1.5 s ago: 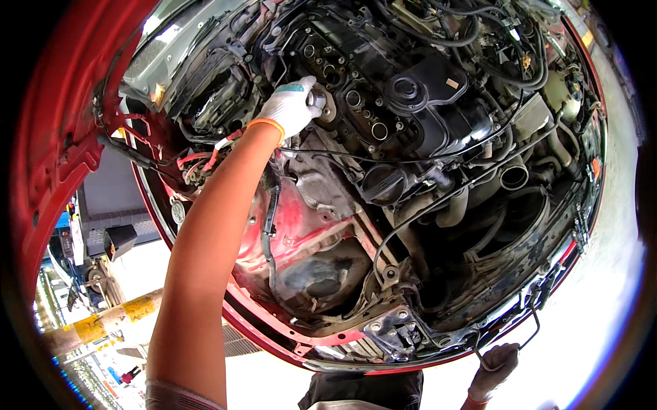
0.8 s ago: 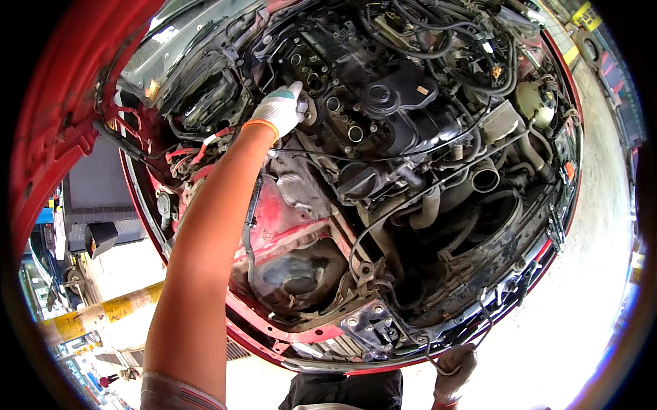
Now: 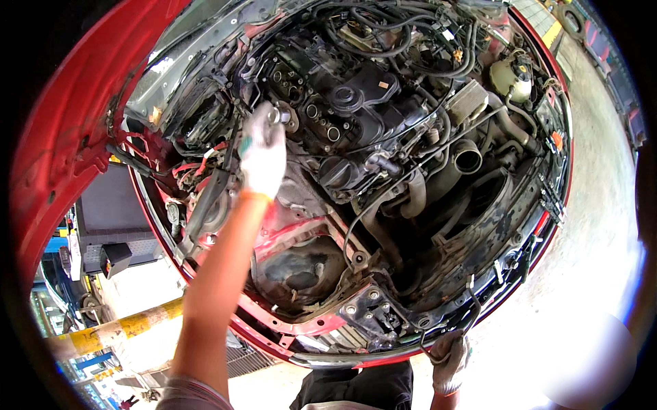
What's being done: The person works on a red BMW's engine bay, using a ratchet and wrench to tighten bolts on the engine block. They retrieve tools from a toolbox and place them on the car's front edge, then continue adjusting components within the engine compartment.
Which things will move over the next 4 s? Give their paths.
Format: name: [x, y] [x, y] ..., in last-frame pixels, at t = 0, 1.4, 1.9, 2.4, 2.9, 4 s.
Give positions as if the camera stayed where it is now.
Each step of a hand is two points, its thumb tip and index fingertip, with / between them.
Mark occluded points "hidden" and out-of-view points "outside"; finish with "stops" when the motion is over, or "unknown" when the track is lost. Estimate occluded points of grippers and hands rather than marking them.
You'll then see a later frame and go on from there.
bent metal fuel pipe: [452, 346] [309, 402] [342, 374] [356, 332] [370, 323] [384, 337]
left hand: [280, 123]/[268, 106] [277, 372]/[311, 365] [378, 370]/[386, 355] [397, 325]/[392, 320] [395, 324]/[391, 318] [470, 295]/[475, 282]
right hand: [462, 336]/[447, 346] [435, 374]/[435, 342] [436, 386]/[430, 380] [466, 390]/[460, 381] [465, 385]/[462, 380] [480, 376]/[476, 371]

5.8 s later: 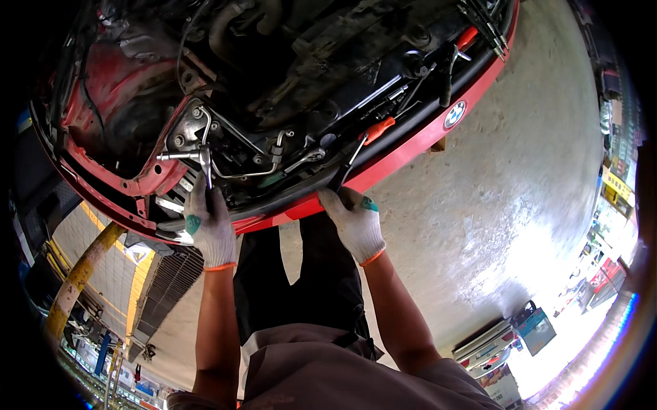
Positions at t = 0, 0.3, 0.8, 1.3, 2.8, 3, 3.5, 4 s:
black-handled ratchet with long extension: [207, 177] [202, 162] [201, 164] [204, 170] stops
black-handled socket driver: [343, 172] [352, 190] [343, 203] [333, 206] [346, 144] [347, 143] [348, 142] [353, 140]
left hand: [216, 191]/[204, 173] [209, 175]/[197, 159] [213, 170]/[195, 158] [321, 221]/[321, 190] [349, 146]/[348, 132] stops
right hand: [325, 193]/[325, 201] [340, 218]/[339, 220] [330, 234]/[333, 237] [313, 245]/[319, 240] [369, 136]/[376, 119] [369, 134]/[375, 119] [372, 134]/[374, 122] [372, 126]/[371, 118]

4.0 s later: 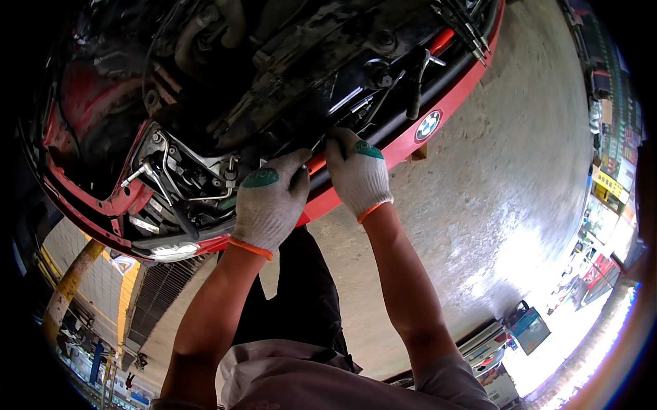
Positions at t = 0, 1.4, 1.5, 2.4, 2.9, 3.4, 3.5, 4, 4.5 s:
black-handled socket driver: [306, 162] [309, 163] [312, 167] [259, 279] [83, 209] [48, 197] [46, 194] [36, 157] hidden
small chrome bit socket: hidden hidden hidden hidden [94, 175] [58, 181] [55, 182] [45, 140] hidden
left hand: [305, 170]/[304, 153] [305, 179]/[306, 159] [302, 187]/[307, 165] [252, 294]/[255, 268] [80, 227]/[82, 204] [44, 213]/[45, 197] [44, 209]/[45, 191] [37, 174]/[42, 155] unknown
right hand: [333, 143]/[334, 134] [339, 136]/[333, 132] [344, 135]/[337, 132] [334, 252]/[293, 239] [129, 173]/[127, 173] [62, 173]/[69, 165] [58, 176]/[65, 166] [45, 120]/[49, 120] unknown

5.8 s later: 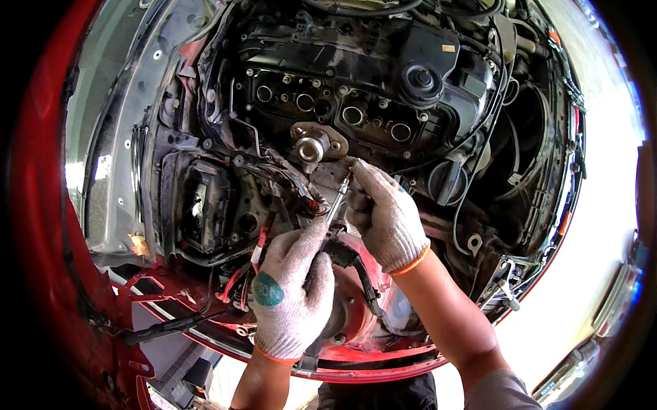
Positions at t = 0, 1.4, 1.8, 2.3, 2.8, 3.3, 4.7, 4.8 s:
black-handled socket driver: [330, 217] [312, 174] [310, 168] [301, 176] [298, 174] [295, 176] [311, 182] [300, 181]
small chrome bit socket: [345, 184] [332, 150] [329, 149] [330, 151] [332, 151] [331, 152] hidden hidden
left hand: [317, 257]/[322, 226] [309, 194]/[309, 174] [299, 189]/[305, 151] [280, 190]/[280, 188] [281, 182]/[283, 177] [292, 197]/[279, 175] [323, 188]/[308, 167] [307, 179]/[290, 165]
right hand: [362, 164]/[347, 166] [338, 159]/[322, 159] [307, 179]/[292, 183] [304, 163]/[294, 194] [299, 161]/[295, 186] [297, 158]/[288, 180] [339, 145]/[337, 140] [337, 146]/[338, 141]

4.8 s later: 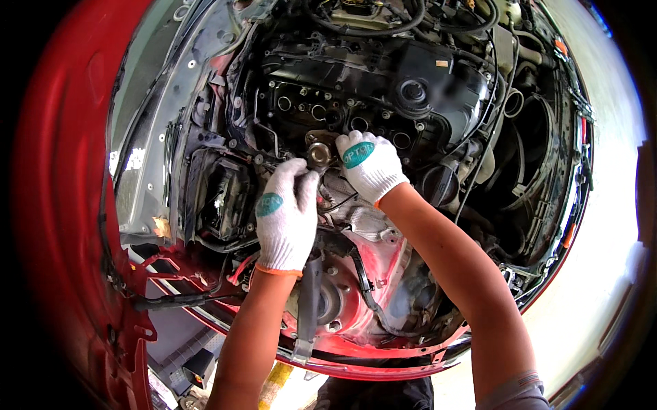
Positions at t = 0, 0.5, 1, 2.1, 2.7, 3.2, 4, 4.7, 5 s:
silver fuel pump with oval flange: [320, 152] [320, 152] [320, 152] [332, 145] [299, 138] [294, 126] [321, 142] [331, 151] [327, 151]
black-handled socket driver: [310, 178] [296, 187] [277, 158] [326, 152] [281, 132] [266, 128] [301, 130] [320, 151] [319, 152]
small chrome bit socket: hidden [329, 157] [276, 105] [359, 146] [312, 110] [323, 111] [341, 112] [354, 152] [354, 147]
left hand: [316, 176]/[302, 164] [269, 191]/[277, 191] [301, 162]/[297, 163] [331, 158]/[314, 138] [299, 143]/[282, 131] [290, 133]/[279, 132] [318, 142]/[293, 133] [325, 159]/[311, 135] [327, 162]/[309, 138]
right hand: [347, 152]/[348, 148] [350, 155]/[350, 147] [345, 156]/[347, 146] [453, 141]/[451, 132] [442, 130]/[445, 123] [457, 124]/[458, 116] [449, 126]/[452, 122] [440, 128]/[442, 126] [438, 130]/[441, 127]

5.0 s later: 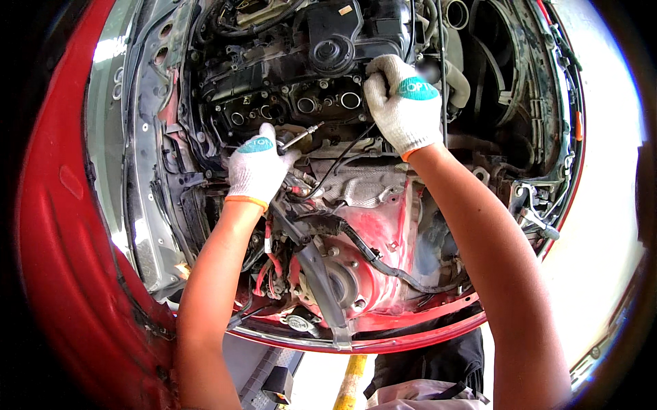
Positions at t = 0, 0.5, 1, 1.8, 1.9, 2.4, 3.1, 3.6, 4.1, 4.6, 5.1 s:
silver fuel pump with oval flange: [284, 145] [289, 141] [289, 139] [392, 125] [398, 125] [519, 123] hidden hidden hidden hidden hidden
black-handled socket driver: [283, 148] [288, 142] [284, 141] [355, 301] [370, 306] [503, 266] [575, 224] [612, 154] [599, 124] [568, 72] hidden
small chrome bit socket: [313, 128] [318, 122] [311, 119] hidden hidden hidden [571, 204] [606, 141] [594, 117] [558, 58] hidden
left hand: [294, 153]/[269, 139] [300, 154]/[276, 133] [294, 150]/[271, 133] [388, 307]/[383, 288] [397, 312]/[394, 294] [530, 293]/[534, 290] [579, 221]/[577, 225] [616, 154]/[613, 156] [602, 120]/[597, 113] [568, 68]/[561, 63] [560, 68]/[553, 68]
right hand: [373, 74]/[376, 70] [375, 74]/[377, 70] [372, 73]/[375, 69] [350, 77]/[361, 71] [350, 75]/[361, 69] [567, 235]/[556, 234] [604, 192]/[604, 190] [628, 124]/[624, 125] [611, 74]/[609, 76] [544, 11]/outside [537, 7]/outside

